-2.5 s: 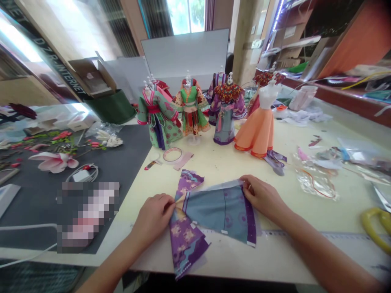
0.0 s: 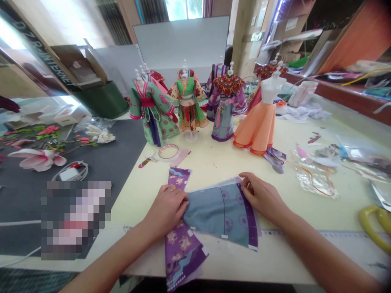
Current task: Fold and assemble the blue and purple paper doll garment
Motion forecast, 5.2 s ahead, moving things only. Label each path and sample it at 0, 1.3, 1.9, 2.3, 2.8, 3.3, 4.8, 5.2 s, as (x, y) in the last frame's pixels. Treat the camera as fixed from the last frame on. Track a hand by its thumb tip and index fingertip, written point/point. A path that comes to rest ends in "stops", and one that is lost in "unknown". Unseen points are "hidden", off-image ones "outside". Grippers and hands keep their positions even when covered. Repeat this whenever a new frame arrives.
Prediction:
left hand: (187, 200)/(186, 203) (187, 206)/(187, 210) (188, 205)/(187, 212) (188, 206)/(187, 212) (188, 205)/(188, 211) (189, 209)/(190, 210) (221, 179)/(223, 182) (222, 177)/(225, 179)
right hand: (245, 186)/(239, 177) (245, 185)/(240, 176) (249, 184)/(244, 173) (248, 187)/(243, 174) (249, 186)/(246, 175) (248, 186)/(245, 173) (241, 171)/(235, 170) (242, 176)/(238, 176)

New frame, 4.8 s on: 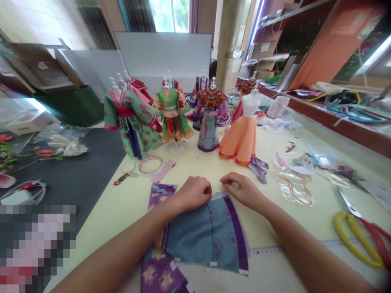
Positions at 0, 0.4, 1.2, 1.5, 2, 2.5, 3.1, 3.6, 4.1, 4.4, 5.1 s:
left hand: (207, 195)/(209, 198) (208, 193)/(212, 194) (212, 196)/(213, 199) (215, 197)/(214, 202) (216, 198)/(214, 202) (216, 198)/(216, 202) (215, 198)/(222, 201) stops
right hand: (227, 185)/(221, 184) (228, 190)/(224, 190) (233, 192)/(227, 194) (234, 193)/(228, 197) (235, 193)/(228, 198) (234, 193)/(228, 199) (235, 194)/(228, 198) (235, 194)/(228, 198) (234, 192)/(230, 196) (234, 196)/(228, 198) (235, 196)/(229, 197)

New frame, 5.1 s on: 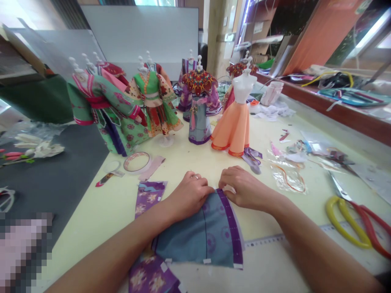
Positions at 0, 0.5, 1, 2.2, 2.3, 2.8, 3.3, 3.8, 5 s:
left hand: (209, 192)/(215, 194) (209, 193)/(214, 194) (208, 194)/(213, 197) (203, 194)/(206, 195) (200, 194)/(204, 193) (197, 198)/(201, 199) stops
right hand: (228, 189)/(222, 191) (226, 188)/(223, 193) (226, 188)/(226, 193) (225, 189)/(224, 191) (225, 189)/(224, 191) (225, 188)/(223, 189) (225, 183)/(219, 184) (216, 199)/(209, 202) (211, 193)/(210, 197)

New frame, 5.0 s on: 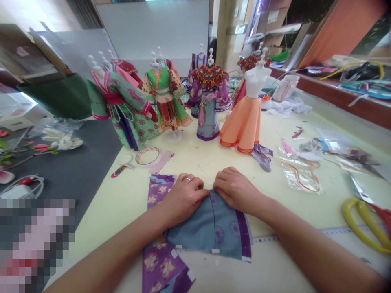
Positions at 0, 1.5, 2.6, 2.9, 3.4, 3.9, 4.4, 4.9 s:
blue and purple doll garment: (197, 224) (197, 224) (192, 225) (185, 226) (184, 226) stops
left hand: (205, 194)/(209, 194) (204, 194)/(208, 195) (184, 196)/(184, 201) stops
right hand: (219, 187)/(218, 192) (224, 196)/(215, 195) (209, 203)/(202, 200) (195, 229)/(192, 225) (195, 230)/(196, 231) (196, 241)/(197, 242) (196, 245)/(192, 241) (193, 248)/(189, 238)

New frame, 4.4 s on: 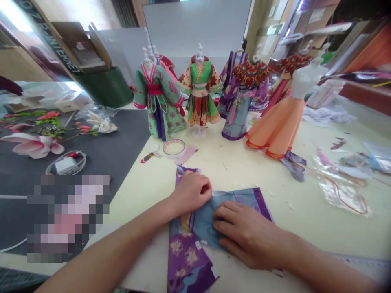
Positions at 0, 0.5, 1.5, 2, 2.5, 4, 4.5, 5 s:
blue and purple doll garment: (208, 221) (207, 219) (206, 220) (214, 222) (214, 223) (215, 224) (219, 221) (217, 215)
left hand: (209, 189)/(209, 194) (209, 188)/(209, 193) (210, 193)/(208, 195) (208, 193)/(208, 196) (209, 193)/(208, 197) (206, 209)/(206, 208) (209, 197)/(205, 201) (206, 191)/(206, 192)
right hand: (222, 240)/(217, 235) (220, 243)/(214, 232) (220, 234)/(213, 226) (226, 193)/(219, 189) (225, 193)/(223, 198) (226, 207)/(221, 206) (257, 179)/(255, 184) (256, 184)/(256, 187)

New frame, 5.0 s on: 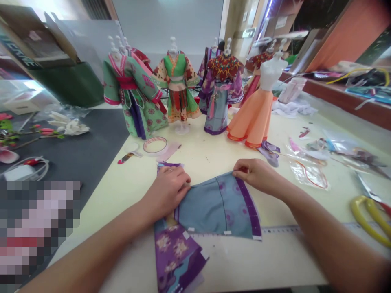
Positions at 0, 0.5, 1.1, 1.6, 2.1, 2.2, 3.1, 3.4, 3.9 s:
blue and purple doll garment: (202, 208) (207, 204) (207, 211) (203, 219) (204, 217) (203, 216) (203, 216) (201, 215) (199, 211)
left hand: (189, 185)/(189, 187) (197, 208)/(194, 207) (159, 282)/(170, 283) (152, 230)/(154, 212) (181, 242)/(187, 236) (178, 239)/(187, 236) (177, 231)/(183, 237) (177, 229)/(182, 234) (179, 231)/(186, 232)
right hand: (236, 173)/(237, 176) (241, 163)/(237, 158) (239, 162)/(237, 162) (258, 199)/(252, 200) (269, 257)/(261, 256) (266, 249)/(261, 254) (262, 244)/(262, 252) (266, 233)/(263, 243) (261, 213)/(253, 215)

